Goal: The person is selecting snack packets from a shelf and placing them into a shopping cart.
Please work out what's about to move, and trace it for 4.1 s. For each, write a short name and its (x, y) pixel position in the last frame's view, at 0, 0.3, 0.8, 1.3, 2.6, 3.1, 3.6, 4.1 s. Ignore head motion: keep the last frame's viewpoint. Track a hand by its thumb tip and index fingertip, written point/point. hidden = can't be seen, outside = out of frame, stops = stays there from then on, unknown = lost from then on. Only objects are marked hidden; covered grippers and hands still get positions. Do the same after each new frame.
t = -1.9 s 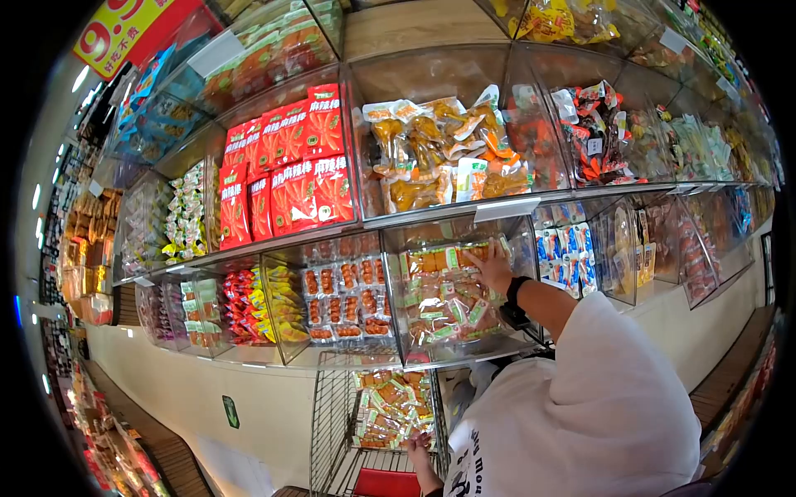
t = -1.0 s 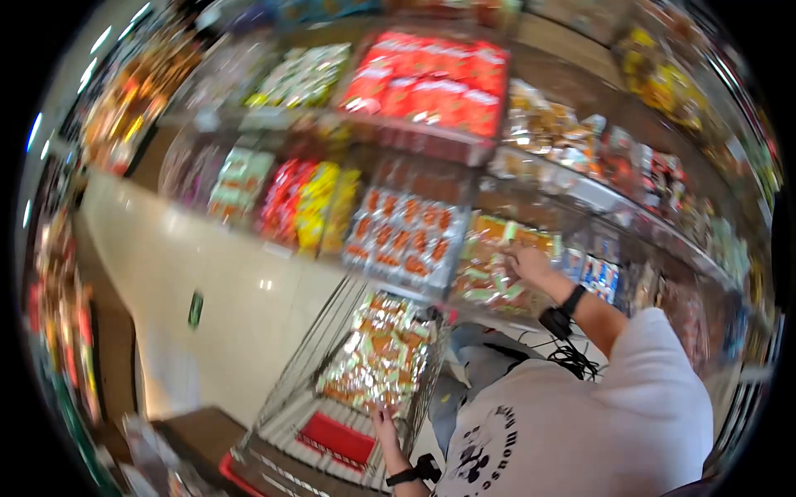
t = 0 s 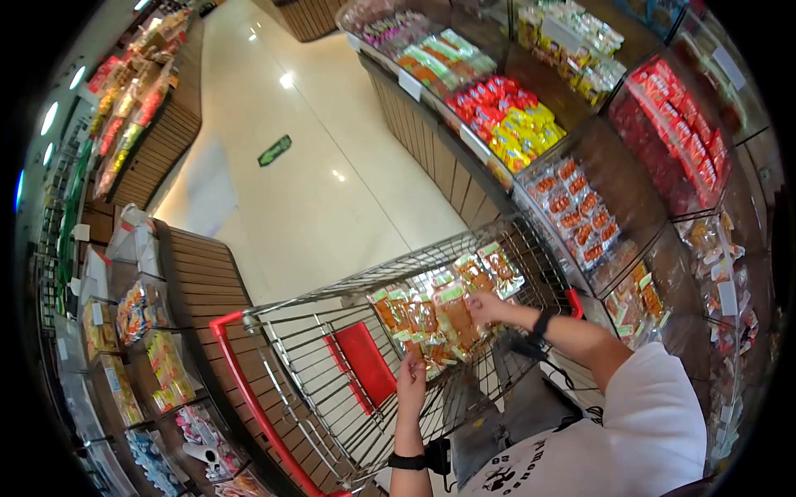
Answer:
orange tofu snack packet with green label: (456, 317) (438, 393) outside outside (640, 288) (632, 286) hidden hidden
left hand: (421, 365)/(412, 354) (431, 415)/(427, 404) outside outside (579, 320)/(561, 305) (571, 308)/(555, 292) (458, 333)/(455, 326) (429, 335)/(429, 332)
right hand: (470, 315)/(467, 309) (467, 410)/(462, 399) outside outside (644, 306)/(646, 278) (627, 296)/(638, 276) (557, 298)/(553, 282) (504, 281)/(517, 272)

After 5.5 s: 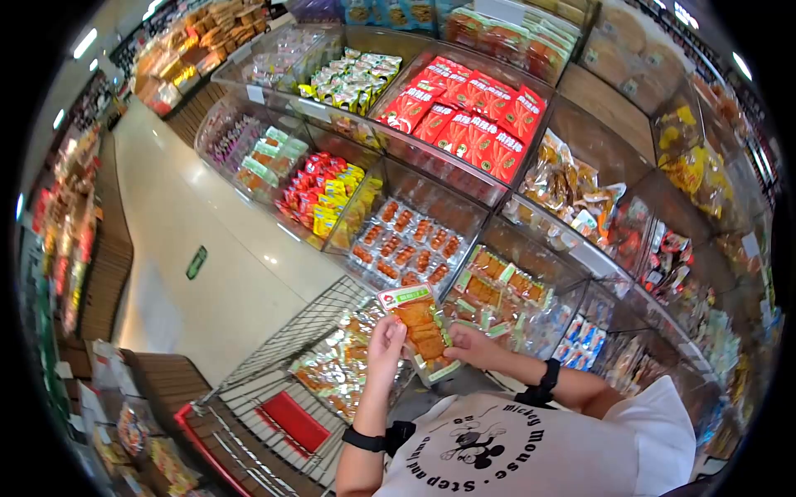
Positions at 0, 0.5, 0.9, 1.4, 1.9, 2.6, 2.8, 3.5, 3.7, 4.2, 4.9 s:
orange tofu snack packet with green label: (422, 331) (503, 351) (416, 385) (438, 356) (549, 297) (557, 283) (563, 269) (555, 279) (556, 277) (564, 284) hidden
left hand: (401, 325)/(403, 320) (396, 289)/(411, 305) (416, 313)/(413, 326) (397, 297)/(409, 307) (492, 306)/(489, 312) (497, 298)/(493, 300) (498, 304)/(500, 301) (504, 311)/(512, 297) (504, 314)/(512, 301) (498, 316)/(506, 304) (334, 464)/(324, 456)
right hand: (445, 351)/(449, 345) (475, 360)/(475, 359) (449, 407)/(446, 405) (469, 372)/(466, 368) (543, 309)/(545, 304) (548, 301)/(545, 296) (558, 292)/(557, 289) (538, 304)/(538, 303) (527, 303)/(529, 290) (521, 313)/(522, 293) unknown

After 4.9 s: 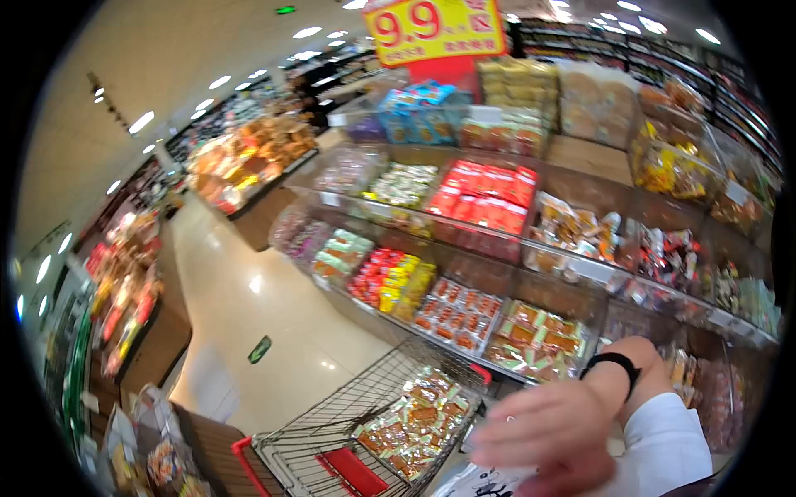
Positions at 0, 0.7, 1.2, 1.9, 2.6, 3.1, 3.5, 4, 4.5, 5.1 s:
left hand: (391, 490)/(382, 486) outside outside outside outside stops
right hand: (510, 475)/(490, 470) (402, 456)/(399, 441) (459, 452)/(459, 443) (463, 454)/(465, 447) (450, 460)/(455, 453) (459, 451)/(459, 447) (458, 451)/(458, 448) stops

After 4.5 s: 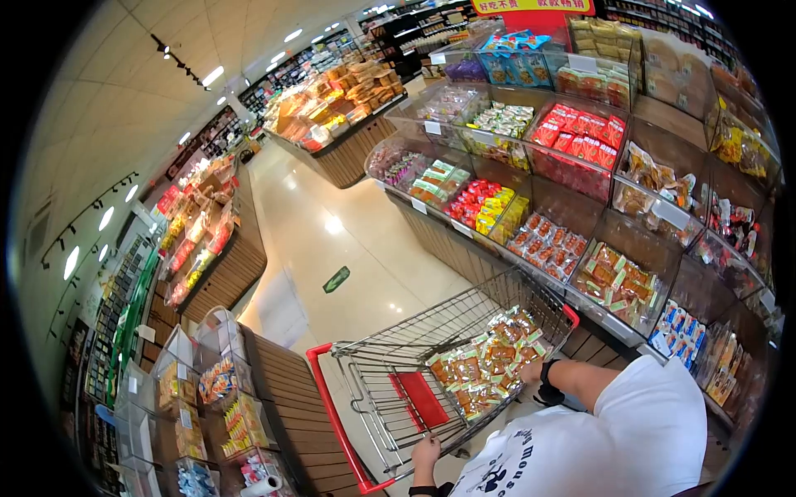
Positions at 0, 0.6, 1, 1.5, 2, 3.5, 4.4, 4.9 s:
orange tofu snack packet with green label: hidden hidden hidden hidden hidden (416, 359) (405, 396) (364, 407)
left hand: (437, 438)/(435, 436) (434, 443)/(432, 437) (232, 482)/(219, 469) unknown

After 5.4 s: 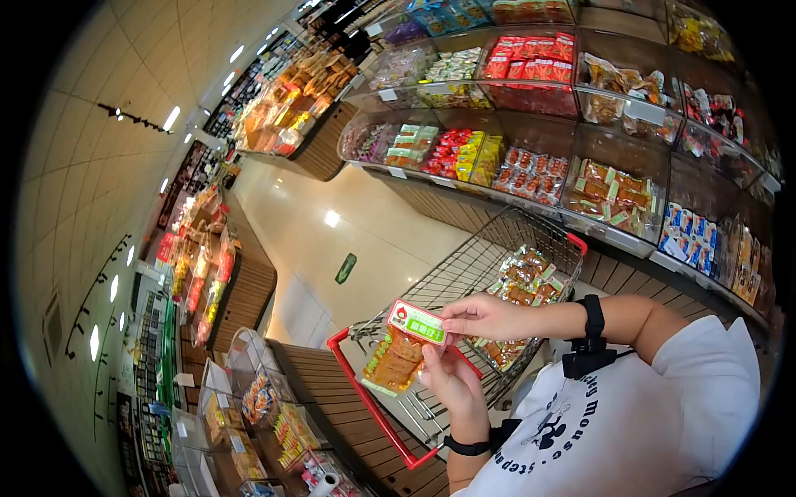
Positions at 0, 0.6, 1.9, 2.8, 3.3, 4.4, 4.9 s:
orange tofu snack packet with green label: (402, 350) (515, 296) (593, 195) hidden hidden hidden hidden
orange tofu snack packet with green label: hidden hidden hidden hidden (527, 257) (430, 307) (387, 351)
left hand: (424, 348)/(431, 333) (500, 309)/(513, 306) (501, 275)/(506, 274) (493, 356)/(491, 356) (491, 348)/(488, 348) (421, 309)/(419, 300) (383, 392)/(373, 383)
right hand: (446, 329)/(436, 335) (504, 287)/(494, 278) (580, 199)/(576, 185) (547, 176)/(539, 170) (531, 262)/(536, 252) (426, 274)/(425, 270) (402, 305)/(401, 300)

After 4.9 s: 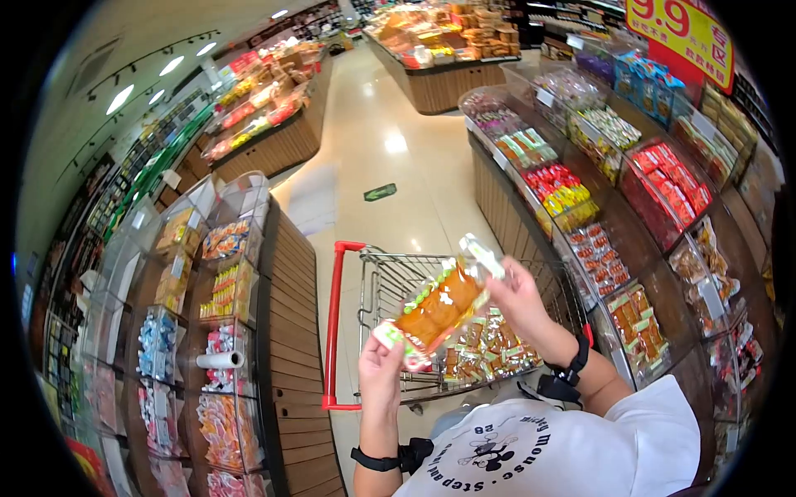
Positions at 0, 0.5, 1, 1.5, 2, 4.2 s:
orange tofu snack packet with green label: (438, 307) (422, 365) (443, 362) (527, 348) (647, 305) hidden
left hand: (400, 340)/(393, 324) (358, 342)/(362, 360) (407, 334)/(413, 349) (512, 303)/(511, 315) (581, 283)/(576, 276) (389, 306)/(375, 294)
right hand: (488, 280)/(487, 275) (464, 402)/(456, 390) (503, 327)/(460, 335) (536, 358)/(519, 335) (640, 322)/(650, 306) (507, 331)/(507, 327)

